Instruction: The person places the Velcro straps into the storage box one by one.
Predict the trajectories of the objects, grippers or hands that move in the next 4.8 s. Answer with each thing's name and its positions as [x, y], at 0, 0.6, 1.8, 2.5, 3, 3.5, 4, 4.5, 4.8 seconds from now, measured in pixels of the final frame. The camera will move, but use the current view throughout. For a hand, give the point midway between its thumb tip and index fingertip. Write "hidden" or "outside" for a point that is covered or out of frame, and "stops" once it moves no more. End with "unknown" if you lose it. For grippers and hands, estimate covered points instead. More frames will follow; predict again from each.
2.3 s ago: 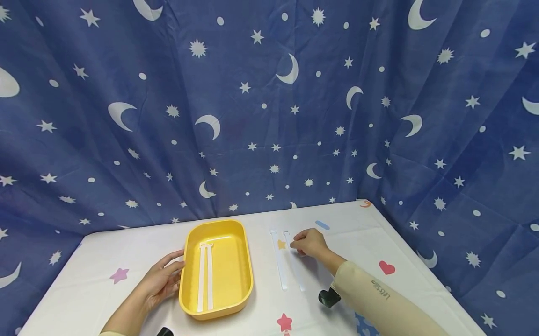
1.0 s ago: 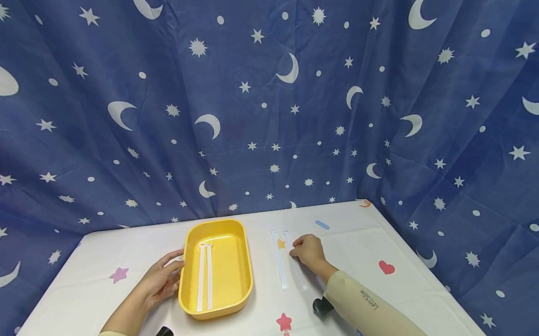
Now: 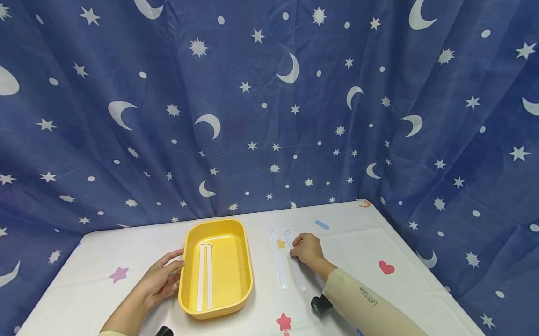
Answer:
white Velcro strap: [295, 260] [296, 260] [296, 262] [293, 259] [287, 256] [279, 257] [273, 256] [271, 257] [264, 257]
right hand: [292, 251] [292, 250] [292, 246] [289, 243] [283, 241] [275, 240] [269, 240] [266, 239] [260, 240]

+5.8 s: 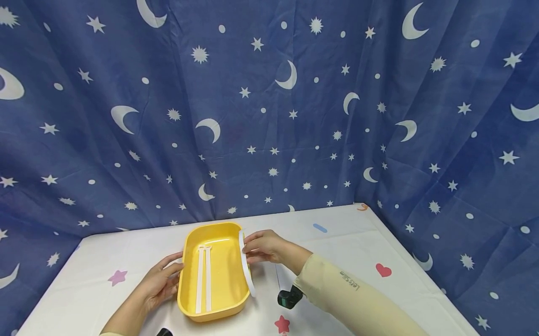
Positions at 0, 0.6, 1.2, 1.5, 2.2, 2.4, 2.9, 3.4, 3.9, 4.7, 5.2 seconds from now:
white Velcro strap: [244, 263] [240, 264] [232, 264] [228, 262] [217, 272] [214, 274] [213, 275] stops
right hand: [242, 247] [237, 248] [230, 248] [228, 247] [215, 257] [214, 258] [213, 262] [215, 267] [216, 266] [216, 248] [265, 221]

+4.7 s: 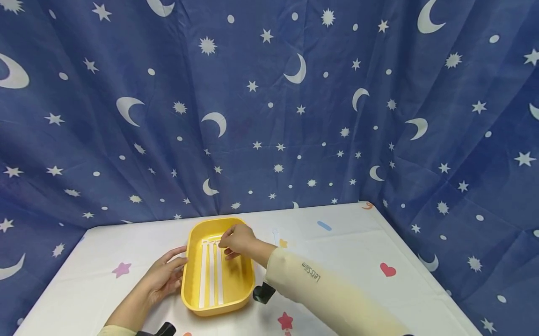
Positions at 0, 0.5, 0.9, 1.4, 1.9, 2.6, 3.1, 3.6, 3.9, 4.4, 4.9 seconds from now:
white Velcro strap: [276, 240] [276, 240] [276, 240] [276, 240] [284, 257] stops
right hand: [221, 244] [270, 218] [280, 234] [278, 247] stops

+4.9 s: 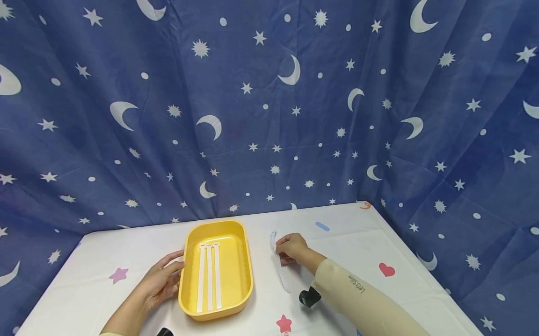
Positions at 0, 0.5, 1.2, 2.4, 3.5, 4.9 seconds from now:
white Velcro strap: [277, 262] [275, 263] [269, 263] [254, 262] [233, 262] [223, 272]
right hand: [276, 250] [273, 251] [266, 249] [251, 246] [230, 247] [223, 261]

